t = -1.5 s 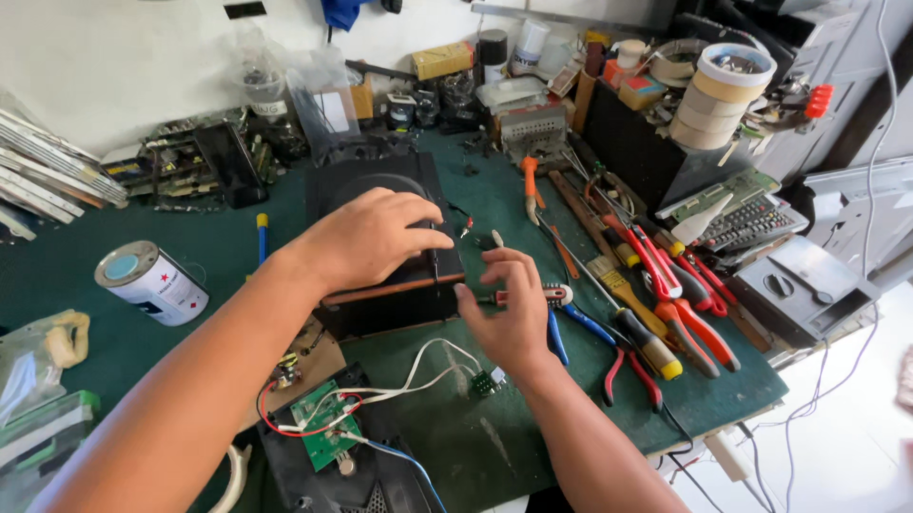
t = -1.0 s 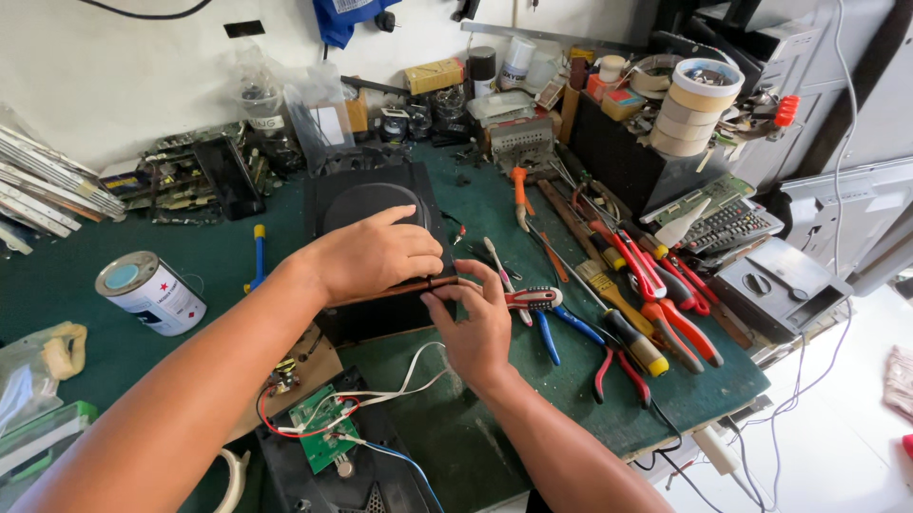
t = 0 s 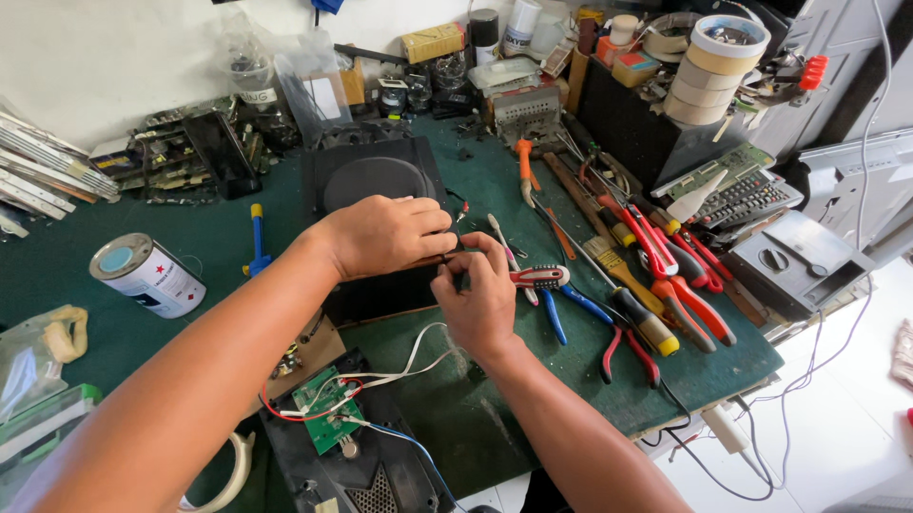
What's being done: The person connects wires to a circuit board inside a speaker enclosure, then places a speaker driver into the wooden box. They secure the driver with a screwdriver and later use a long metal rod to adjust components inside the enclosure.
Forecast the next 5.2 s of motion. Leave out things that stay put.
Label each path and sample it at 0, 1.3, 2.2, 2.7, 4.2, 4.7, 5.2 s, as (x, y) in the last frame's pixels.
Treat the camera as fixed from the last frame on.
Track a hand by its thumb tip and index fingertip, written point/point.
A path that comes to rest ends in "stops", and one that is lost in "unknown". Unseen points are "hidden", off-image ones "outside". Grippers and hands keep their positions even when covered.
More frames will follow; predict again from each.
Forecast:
black speaker enclosure: (374, 214) (376, 216) (381, 205) (369, 213) (372, 217) (358, 141) (350, 175)
round black speaker cover: (371, 182) (369, 189) (376, 173) (366, 193) (368, 193) (367, 187) (367, 246)
left hand: (442, 255)/(437, 246) (436, 241)/(435, 230) (442, 248)/(447, 204) (430, 278)/(428, 219) (312, 237)/(294, 217) (315, 235)/(299, 215) (319, 271)/(298, 259)
right hand: (445, 267)/(454, 271) (457, 288)/(468, 266) (449, 296)/(467, 278) (445, 304)/(464, 287) (439, 214)/(446, 199) (441, 221)/(445, 201) (431, 268)/(443, 254)

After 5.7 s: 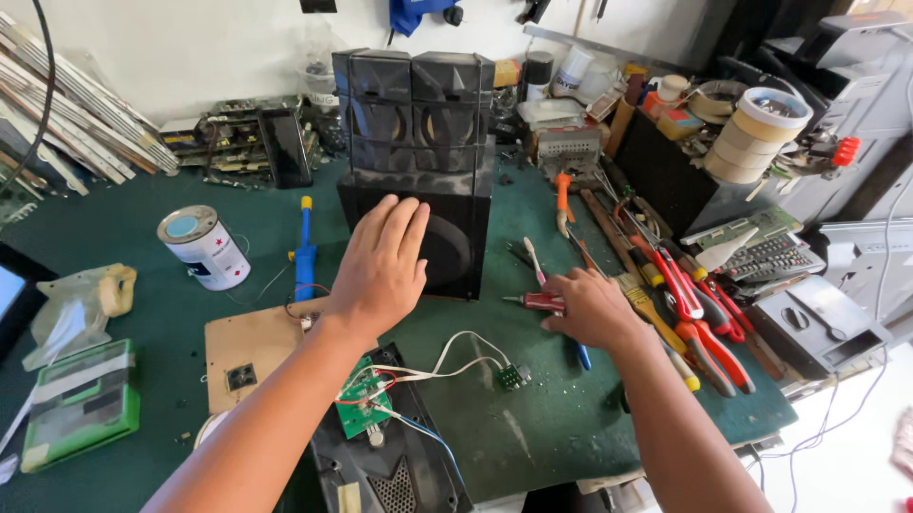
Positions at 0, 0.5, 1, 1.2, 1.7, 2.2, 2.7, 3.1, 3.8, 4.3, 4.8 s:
black speaker enclosure: (417, 185) (418, 186) (414, 184) (415, 183) (417, 184) (414, 181) (417, 182) (405, 191) (417, 176) (426, 174) (439, 178)
round black speaker cover: (431, 252) (433, 251) (430, 251) (436, 253) (443, 257) (441, 253) (443, 249) (441, 265) (459, 277) stops
short red and white screwdriver: (544, 302) (524, 251) (448, 217) (445, 216) (464, 227) (486, 231) (527, 258) (562, 269) (570, 288) (568, 299) (559, 304)
left hand: (420, 257)/(426, 208) (433, 256)/(429, 215) (423, 254)/(426, 215) (426, 250)/(427, 215) (436, 255)/(437, 221) (445, 255)/(432, 225) (472, 235)/(430, 233) (472, 259)/(425, 263) (458, 272)/(459, 255) (468, 280)/(467, 264) (463, 288)/(462, 271)
right hand: (546, 328)/(548, 294) (525, 269)/(525, 231) (470, 223)/(484, 217) (466, 225)/(478, 212) (469, 219)/(483, 211) (482, 242)/(497, 229) (514, 269)/(522, 258) (533, 275)/(545, 268) (508, 304)/(510, 292) (498, 312)/(501, 297) (490, 319)/(496, 308)

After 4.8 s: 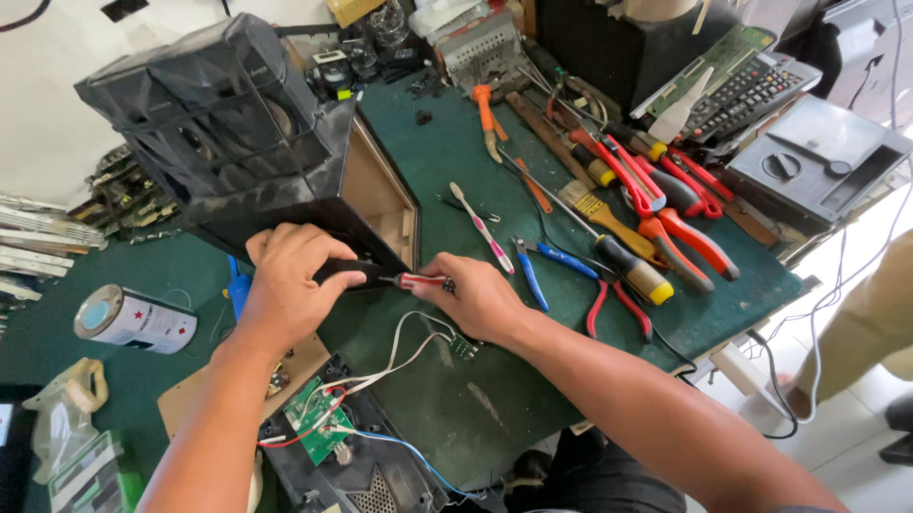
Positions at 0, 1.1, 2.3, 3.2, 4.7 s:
black speaker enclosure: (271, 171) (281, 181) (295, 175) (342, 237) (342, 258)
round black speaker cover: (342, 272) (323, 257) (322, 226) (320, 221) (326, 236)
short red and white screwdriver: (421, 282) (424, 285) (423, 219) (424, 202) (417, 262)
left hand: (362, 276)/(349, 260) (244, 212)/(195, 187) (223, 176)/(208, 167) (243, 189)/(241, 178) (391, 205)/(366, 187)
right hand: (415, 292)/(424, 273) (423, 305)/(427, 277) (419, 250)/(431, 214) (413, 248)/(435, 208) (429, 280)/(420, 257)

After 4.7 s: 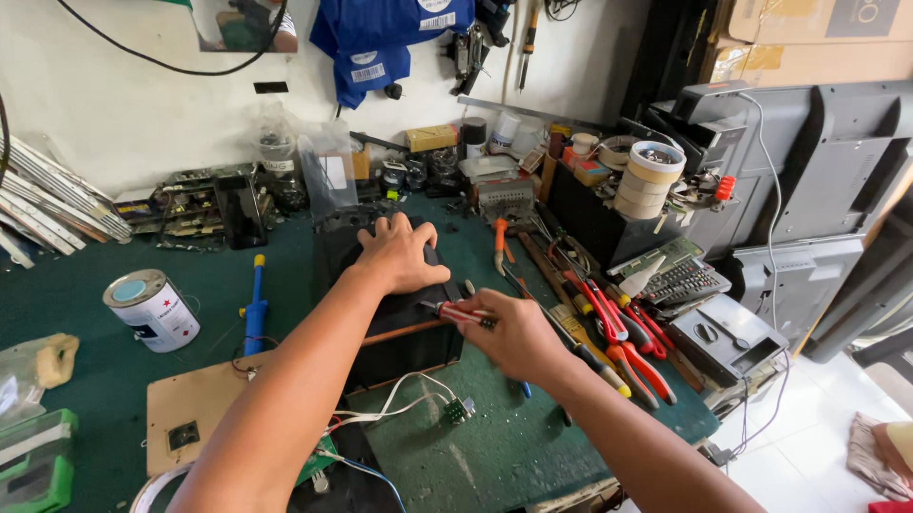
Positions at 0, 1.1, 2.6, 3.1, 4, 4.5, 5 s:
round black speaker cover: (392, 276) (402, 286) (371, 271) (385, 267) (385, 270) (385, 270) (377, 269)
short red and white screwdriver: (459, 313) (439, 327) (394, 336) (374, 333) (371, 329) (355, 319) (337, 313)
left hand: (445, 271)/(428, 254) (446, 272)/(424, 255) (341, 313)/(357, 245) (352, 308)/(367, 259) (331, 278)/(319, 246) (329, 275)/(329, 249) (318, 281)/(327, 252)
right hand: (465, 329)/(461, 311) (449, 347)/(442, 327) (389, 361)/(394, 333) (369, 358)/(376, 332) (363, 348)/(375, 322) (356, 343)/(366, 323) (345, 336)/(350, 319)

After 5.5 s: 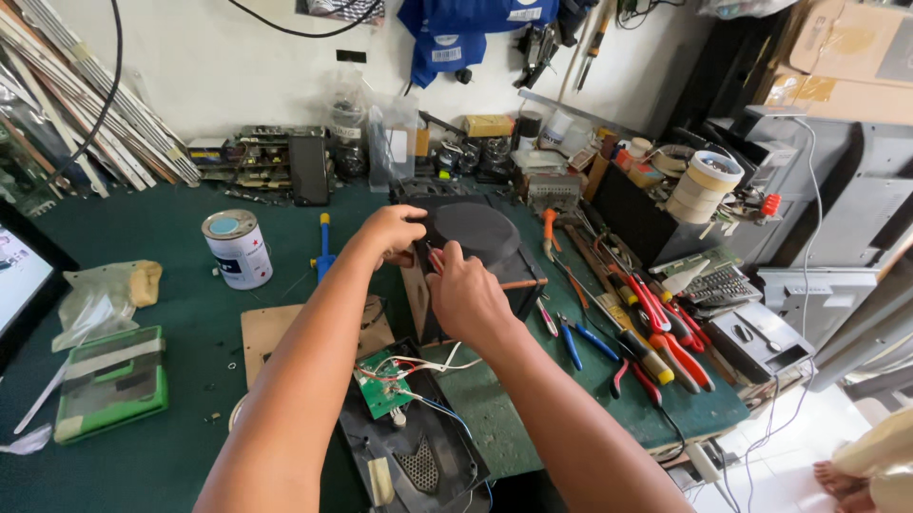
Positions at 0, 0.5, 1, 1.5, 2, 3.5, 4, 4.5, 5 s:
black speaker enclosure: (468, 259) (466, 258) (466, 258) (466, 258) (466, 258) (449, 203) (454, 197) stops
round black speaker cover: (472, 232) (475, 234) (490, 247) (420, 128) (332, 222) (306, 231) stops
short red and white screwdriver: (435, 261) (584, 284) (578, 316) (580, 316) (578, 318) (585, 324) stops
long screwdriver with black and yellow handle: (623, 333) (623, 333) (623, 333) (623, 333) (623, 333) (623, 333) (623, 333) (646, 327) (542, 379)
black plastic panel with green circuit board: (402, 425) (402, 425) (402, 425) (402, 425) (402, 425) (402, 425) (402, 425) (403, 380) (440, 364)
left hand: (416, 232)/(418, 211) (460, 214)/(432, 199) (473, 225)/(454, 209) (399, 122)/(393, 109) (325, 232)/(333, 206) (418, 266)/(395, 218) (429, 442)/(434, 406) (451, 476)/(447, 390) (493, 249)/(492, 264)
right hand: (431, 282)/(450, 268) (570, 296)/(583, 281) (575, 323)/(586, 311) (577, 322)/(586, 311) (576, 327)/(585, 314) (502, 254)/(508, 244) (649, 328)/(650, 322) (685, 360)/(674, 362) (552, 432)/(550, 390)

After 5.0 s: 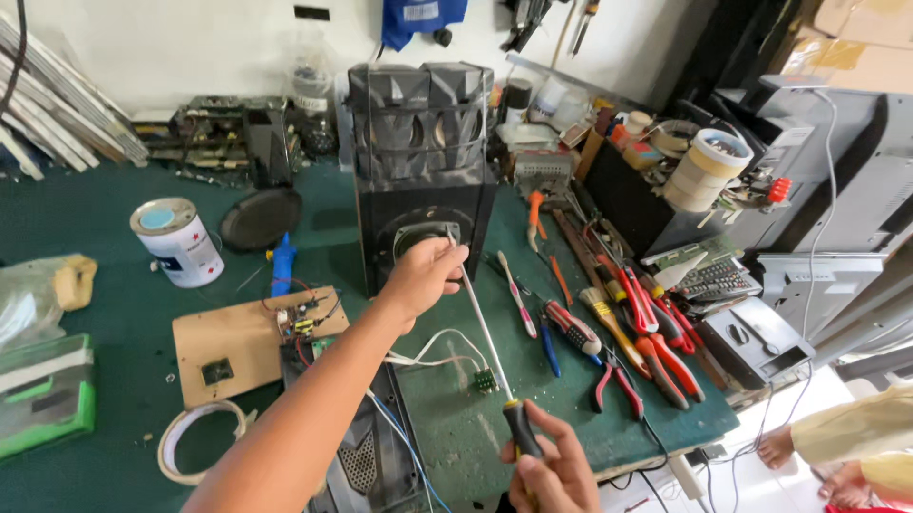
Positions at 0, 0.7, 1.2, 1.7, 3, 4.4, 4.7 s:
long screwdriver with black and yellow handle: (511, 403) (528, 394) (575, 358) (582, 364) (626, 353) (604, 364) (599, 403)
left hand: (463, 248)/(463, 264) (469, 251)/(463, 242) (476, 236)/(478, 250) (490, 246)/(485, 237) (488, 249)/(483, 236) (474, 215)/(483, 222) (488, 326)/(476, 329)
right hand: (523, 458)/(525, 407) (540, 452)/(528, 406) (597, 377)/(554, 361) (565, 365)/(524, 361) (588, 355)/(536, 342) (552, 350)/(559, 359) (567, 406)/(581, 419)

